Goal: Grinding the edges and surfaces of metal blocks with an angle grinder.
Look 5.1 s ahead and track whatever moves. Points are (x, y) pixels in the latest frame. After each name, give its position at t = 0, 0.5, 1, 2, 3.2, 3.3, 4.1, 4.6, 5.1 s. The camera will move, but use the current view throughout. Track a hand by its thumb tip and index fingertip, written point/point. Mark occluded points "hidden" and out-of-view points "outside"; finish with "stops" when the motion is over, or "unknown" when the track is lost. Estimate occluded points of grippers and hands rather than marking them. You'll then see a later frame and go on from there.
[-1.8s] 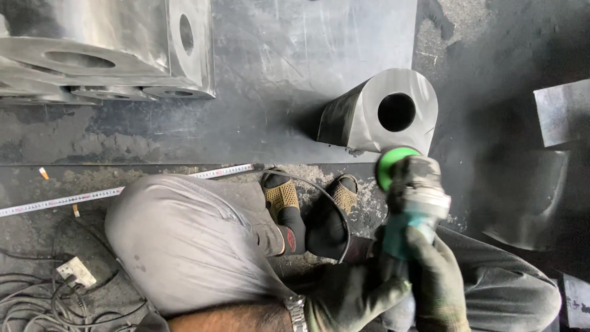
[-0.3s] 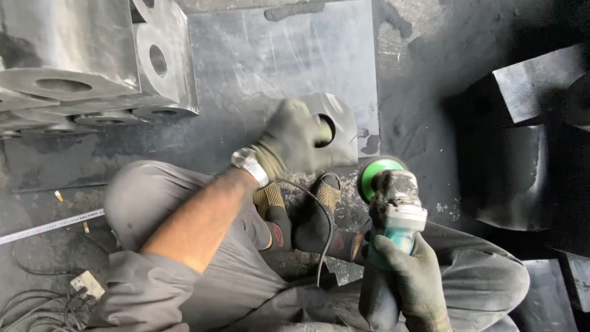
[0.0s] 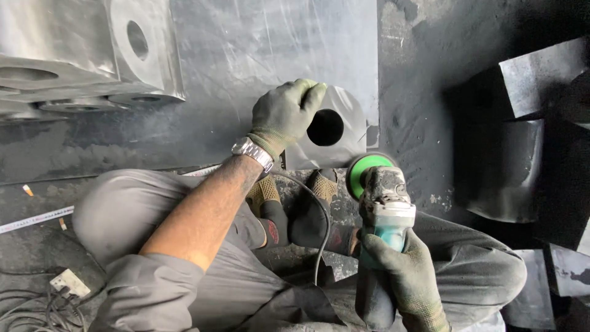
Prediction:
teal angle grinder with green disc: (387, 226) (392, 225) (390, 219) (390, 205) (366, 215) (373, 212) (372, 229) (370, 226) (385, 231)
right hand: (371, 240)/(371, 229) (382, 235)/(380, 225) (377, 229)/(375, 220) (376, 220)/(378, 209) (358, 233)/(362, 215) (361, 234)/(363, 214) (363, 248)/(365, 226) (358, 250)/(359, 227) (379, 259)/(377, 231)

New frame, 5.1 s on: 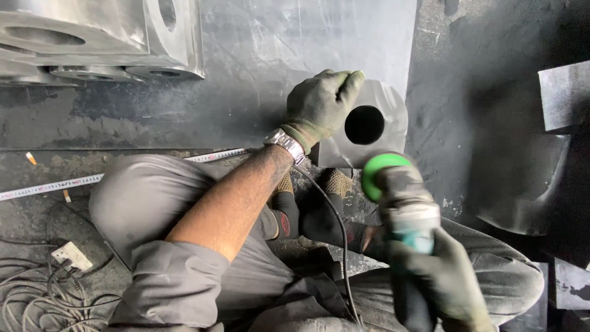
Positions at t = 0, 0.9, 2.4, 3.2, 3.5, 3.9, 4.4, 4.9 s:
teal angle grinder with green disc: (409, 231) (404, 222) (428, 253) (380, 241) (394, 227) (402, 219) (399, 217) (395, 233)
left hand: (361, 76)/(355, 81) (360, 77)/(354, 80) (344, 92)/(354, 58) (364, 113)/(381, 78) (363, 112)/(378, 77) (373, 78)/(372, 77) (371, 77)/(366, 82) (375, 76)/(352, 96)
right hand: (402, 259)/(400, 230) (394, 245)/(392, 217) (414, 266)/(418, 252) (371, 263)/(371, 234) (383, 246)/(383, 224) (388, 238)/(389, 218) (391, 240)/(389, 212) (386, 254)/(385, 227)

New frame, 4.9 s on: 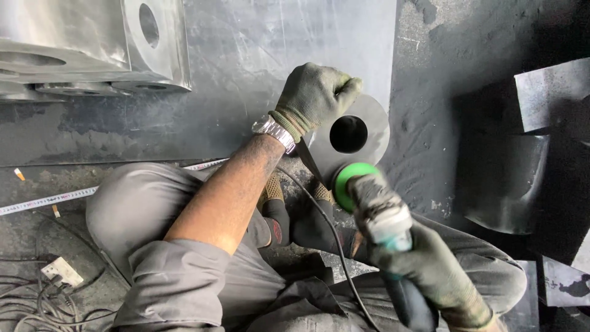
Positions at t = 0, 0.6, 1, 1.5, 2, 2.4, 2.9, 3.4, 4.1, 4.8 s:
teal angle grinder with green disc: (387, 233) (397, 226) (398, 236) (406, 224) (420, 200) (454, 224) (397, 243) (407, 223) (378, 253) (392, 230)
left hand: (360, 81)/(339, 102) (360, 81)/(339, 103) (362, 80)/(343, 98) (360, 80)/(341, 99) (360, 79)/(340, 100) (351, 121)/(318, 93) (342, 124)/(361, 48) (357, 105)/(356, 73) stops
right hand: (380, 254)/(378, 228) (390, 256)/(386, 226) (391, 258)/(387, 233) (395, 250)/(391, 229) (409, 221)/(404, 205) (447, 236)/(436, 221) (385, 256)/(384, 242) (396, 238)/(390, 227) (374, 272)/(370, 249) (381, 245)/(379, 230)

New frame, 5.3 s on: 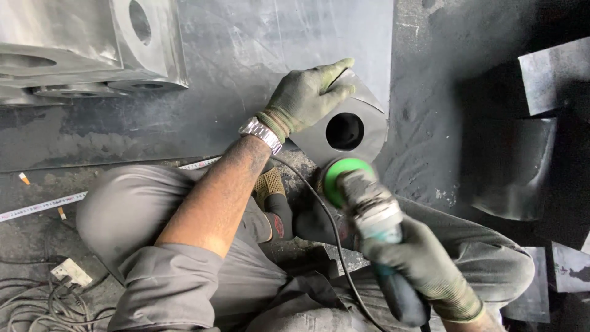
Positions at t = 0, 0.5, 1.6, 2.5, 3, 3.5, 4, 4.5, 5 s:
teal angle grinder with green disc: (380, 231) (372, 234) (415, 198) (417, 199) (439, 219) (392, 241) (384, 233) (418, 232) (399, 217)
rounded metal block with bore hole: (341, 125) (341, 126) (340, 124) (341, 124) (341, 119) (326, 124) (333, 119) (332, 115) (326, 123)
left hand: (349, 93)/(349, 60) (352, 90)/(350, 58) (350, 92)/(349, 62) (351, 91)/(349, 62) (344, 96)/(326, 89) (330, 104)/(374, 105) (332, 88)/(299, 57) (332, 101)/(356, 62) (390, 279)/(379, 275)
right hand: (373, 245)/(368, 220) (371, 255)/(366, 227) (404, 219)/(399, 203) (408, 221)/(403, 209) (428, 226)/(420, 218) (378, 255)/(378, 245) (371, 249)/(371, 235) (417, 242)/(408, 224) (401, 226)/(389, 215)

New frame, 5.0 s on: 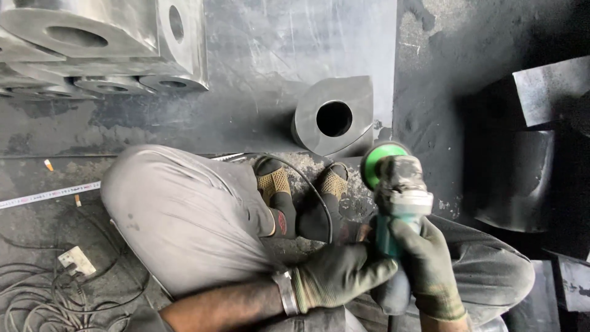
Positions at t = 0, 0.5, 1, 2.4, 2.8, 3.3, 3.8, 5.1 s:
teal angle grinder with green disc: (399, 214) (386, 193) (390, 197) (394, 219) (396, 233) (388, 202) (390, 195) (400, 230)
left hand: (391, 269)/(380, 270) (382, 242)/(371, 246) (383, 252)/(374, 256) (381, 272)/(373, 269) (387, 291)/(371, 275) (381, 253)/(368, 248) (380, 247)/(368, 246) (388, 282)/(371, 271)
right hand: (401, 223)/(389, 214) (383, 198)/(375, 191) (384, 207)/(376, 198) (393, 230)/(382, 218) (403, 250)/(391, 227) (392, 217)/(375, 203) (392, 211)/(378, 199) (409, 247)/(397, 227)

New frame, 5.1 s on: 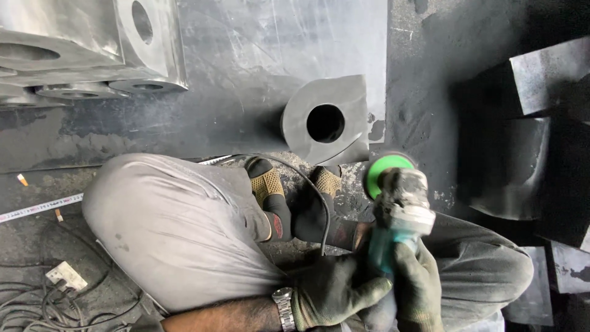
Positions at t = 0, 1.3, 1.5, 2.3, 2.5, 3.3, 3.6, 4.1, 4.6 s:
teal angle grinder with green disc: (396, 232) (382, 211) (369, 211) (372, 212) (394, 213) (378, 203) (365, 208) (400, 224) (378, 188)
left hand: (386, 290)/(368, 276) (378, 274)/(374, 263) (371, 273)/(367, 265) (377, 275)/(373, 269) (385, 273)/(382, 268) (377, 266)/(374, 263) (371, 270)/(369, 264) (388, 287)/(382, 284) (376, 250)/(373, 246)
right hand: (405, 249)/(394, 227) (380, 219)/(369, 209) (368, 222)/(362, 211) (373, 225)/(369, 212) (388, 221)/(384, 209) (372, 214)/(367, 201) (363, 218)/(358, 205) (403, 233)/(393, 219) (378, 199)/(369, 187)

